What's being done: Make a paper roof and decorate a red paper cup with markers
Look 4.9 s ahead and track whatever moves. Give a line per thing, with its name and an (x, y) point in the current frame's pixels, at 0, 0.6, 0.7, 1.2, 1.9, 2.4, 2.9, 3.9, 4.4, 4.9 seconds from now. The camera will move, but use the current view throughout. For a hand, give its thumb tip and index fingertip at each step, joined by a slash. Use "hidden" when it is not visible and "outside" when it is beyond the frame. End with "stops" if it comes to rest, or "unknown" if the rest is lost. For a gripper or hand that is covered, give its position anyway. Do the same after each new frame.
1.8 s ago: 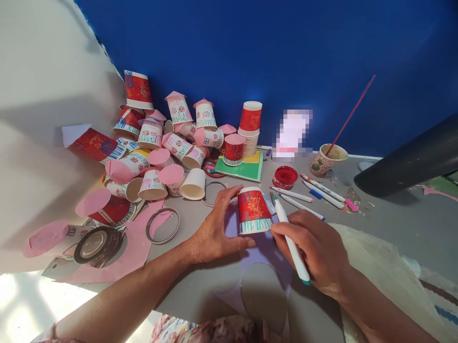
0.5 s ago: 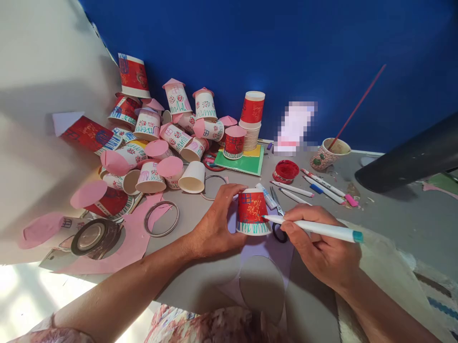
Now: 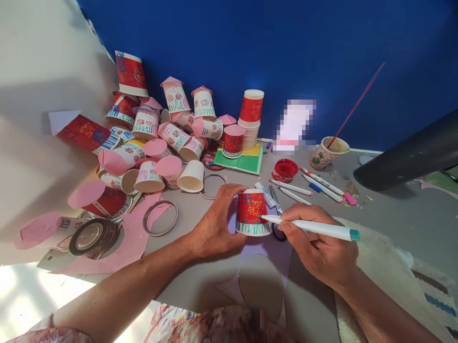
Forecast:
white marker with teal end: (311, 226) (311, 223) (312, 223) (313, 223) (303, 225) (300, 229) (319, 218) (314, 220) (307, 221) (322, 215)
right hand: (280, 221)/(279, 223) (284, 216)/(282, 223) (284, 217)/(282, 223) (285, 217)/(283, 224) (279, 221)/(278, 226) (278, 223)/(276, 229) (292, 212)/(290, 220) (288, 216)/(285, 223) (285, 216)/(283, 222) (298, 211)/(295, 219)

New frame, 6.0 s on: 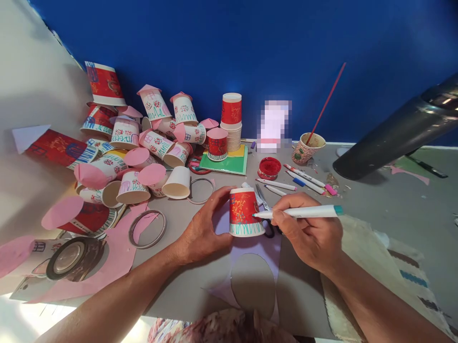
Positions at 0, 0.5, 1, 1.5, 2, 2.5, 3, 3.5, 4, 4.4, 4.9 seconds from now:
white marker with teal end: (298, 212) (301, 211) (304, 210) (304, 211) (302, 211) (301, 213) (297, 217) (303, 211) (301, 209) (291, 197) (264, 204)
left hand: (235, 236)/(236, 190) (235, 233)/(233, 189) (232, 233)/(233, 188) (233, 233)/(232, 188) (234, 236)/(235, 190) (234, 236)/(236, 191) (235, 236)/(236, 191) (236, 236)/(236, 191) (234, 235)/(233, 190) (238, 237)/(231, 186) (241, 249)/(234, 184)
right hand: (276, 210)/(274, 220) (280, 209)/(278, 219) (281, 207)/(280, 218) (282, 208)/(279, 216) (279, 208)/(277, 217) (277, 209)/(275, 218) (274, 214)/(273, 224) (279, 209)/(277, 219) (281, 206)/(280, 217) (267, 226)/(271, 182) (250, 239)/(250, 191)

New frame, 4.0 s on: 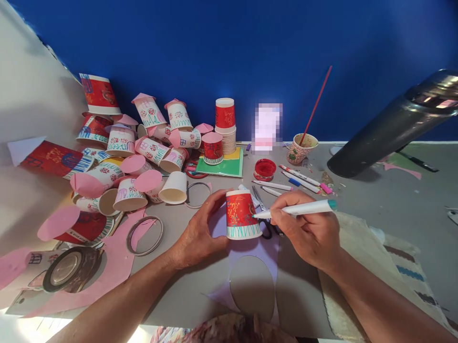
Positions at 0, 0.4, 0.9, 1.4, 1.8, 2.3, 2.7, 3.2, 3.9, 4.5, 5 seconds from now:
red paper cup with teal grass drawing: (242, 214) (238, 208) (241, 216) (236, 221) (231, 216) (231, 218) (233, 217) stops
white marker with teal end: (294, 210) (284, 198) (259, 206) (271, 201) (281, 219) (271, 226) (279, 220) (278, 219) (278, 219) (277, 222) (282, 216)
left hand: (232, 238)/(229, 193) (235, 240)/(226, 190) (238, 252)/(229, 188) (241, 245)/(235, 195) (236, 236)/(231, 193) (236, 236)/(234, 194) stops
right hand: (275, 207)/(274, 219) (262, 228)/(265, 185) (248, 241)/(245, 194) (258, 229)/(255, 196) (270, 223)/(260, 215) (257, 228)/(253, 224) (262, 219)/(259, 222) (262, 218)/(259, 223) (265, 218)/(262, 226) (260, 221)/(258, 226) (266, 214)/(262, 220)

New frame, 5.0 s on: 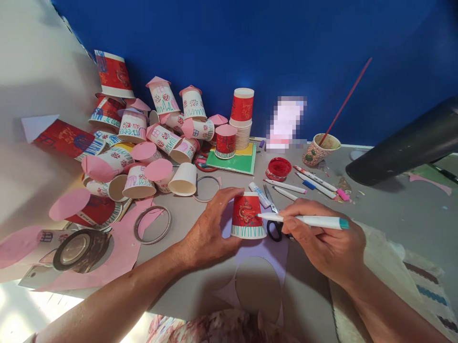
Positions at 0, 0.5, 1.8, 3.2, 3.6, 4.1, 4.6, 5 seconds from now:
white marker with teal end: (303, 220) (301, 220) (319, 211) (307, 221) (312, 216) (312, 219) (310, 218) (303, 225)
left hand: (243, 232)/(247, 193) (243, 232)/(247, 194) (231, 233)/(244, 190) (232, 234)/(244, 192) (233, 234)/(246, 193) (235, 236)/(250, 196) (238, 238)/(250, 196) (233, 241)/(248, 198)
right hand: (283, 216)/(279, 222) (282, 217)/(279, 224) (299, 206)/(294, 212) (291, 216)/(289, 227) (294, 210)/(292, 223) (292, 213)/(290, 224) (291, 212)/(289, 224) (287, 219)/(285, 230)

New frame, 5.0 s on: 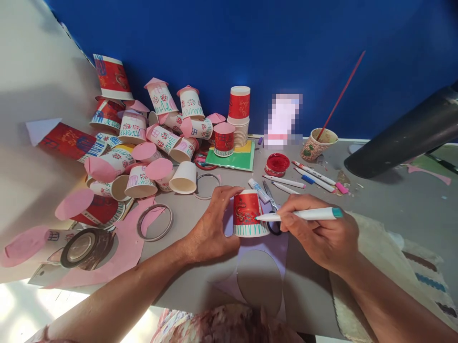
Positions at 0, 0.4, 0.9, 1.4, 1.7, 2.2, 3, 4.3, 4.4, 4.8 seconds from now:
red paper cup with teal grass drawing: (249, 213) (251, 214) (254, 212) (253, 211) (253, 210) (253, 212) (254, 205) (241, 211) stops
white marker with teal end: (300, 215) (305, 211) (309, 208) (309, 211) (311, 210) (310, 206) (318, 192) (296, 222) (292, 224) (297, 219)
left hand: (234, 235)/(247, 193) (234, 234)/(248, 192) (237, 233)/(247, 191) (235, 233)/(245, 191) (235, 232)/(244, 189) (235, 232)/(245, 189) (246, 234)/(241, 183) (243, 231)/(244, 189) stops
right hand: (284, 211)/(282, 221) (286, 207)/(284, 218) (293, 202)/(292, 216) (292, 206)/(291, 220) (296, 205)/(293, 218) (297, 200)/(294, 214) (300, 199)/(293, 182) (278, 221)/(271, 218) (274, 223)/(267, 221) (278, 216)/(273, 218)

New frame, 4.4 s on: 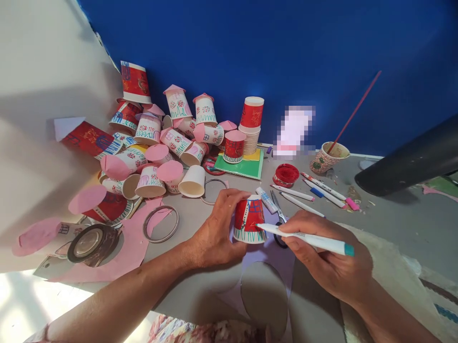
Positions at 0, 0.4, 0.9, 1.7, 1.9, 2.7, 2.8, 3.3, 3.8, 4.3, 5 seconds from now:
white marker with teal end: (306, 237) (310, 232) (309, 235) (316, 230) (316, 230) (310, 229) (316, 229) (313, 232) (302, 237) (311, 232) (308, 237)
right hand: (286, 235)/(279, 232) (291, 227)/(285, 229) (288, 232)/(283, 234) (298, 223)/(294, 231) (300, 222)/(296, 231) (295, 224)/(292, 233) (296, 223)/(291, 232) (297, 225)/(291, 232) (288, 232)/(282, 237) (292, 224)/(286, 230) (291, 229)/(285, 238)

